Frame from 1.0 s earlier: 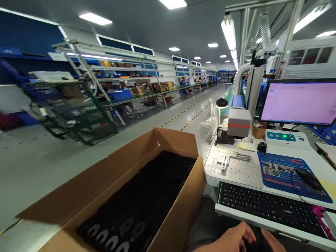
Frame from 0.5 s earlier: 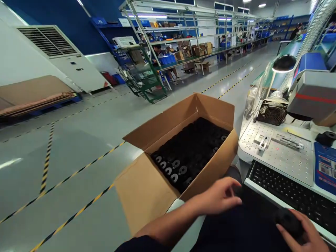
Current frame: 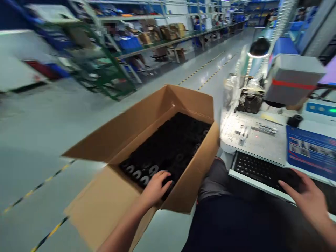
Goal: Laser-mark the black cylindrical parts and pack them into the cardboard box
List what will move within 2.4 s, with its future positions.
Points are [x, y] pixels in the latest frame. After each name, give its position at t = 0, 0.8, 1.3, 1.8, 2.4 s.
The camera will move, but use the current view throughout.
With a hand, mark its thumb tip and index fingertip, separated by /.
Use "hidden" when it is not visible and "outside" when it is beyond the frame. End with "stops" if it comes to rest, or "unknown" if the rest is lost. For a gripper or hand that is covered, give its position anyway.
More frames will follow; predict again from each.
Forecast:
black cylindrical part: [291, 179] [259, 131] [256, 129] [255, 130] [259, 132]
left hand: [170, 181]/[170, 177] [179, 178]/[180, 173] [174, 176]/[177, 171] [174, 173]/[177, 170] [174, 181]/[178, 175]
right hand: [280, 178]/[287, 168] [256, 135]/[260, 126] [255, 133]/[261, 124] [254, 133]/[260, 127] [256, 136]/[264, 132]

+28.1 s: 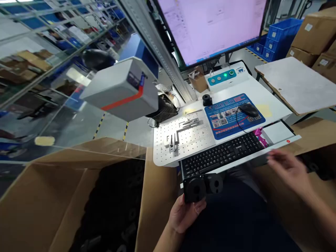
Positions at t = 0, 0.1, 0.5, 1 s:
black cylindrical part: hidden [209, 186] [184, 173] [182, 133]
black cylindrical part: hidden [189, 192] [153, 210] hidden
right hand: [272, 164]/[273, 154] [232, 188]/[232, 165] [182, 179]/[178, 166] [182, 138]/[180, 127]

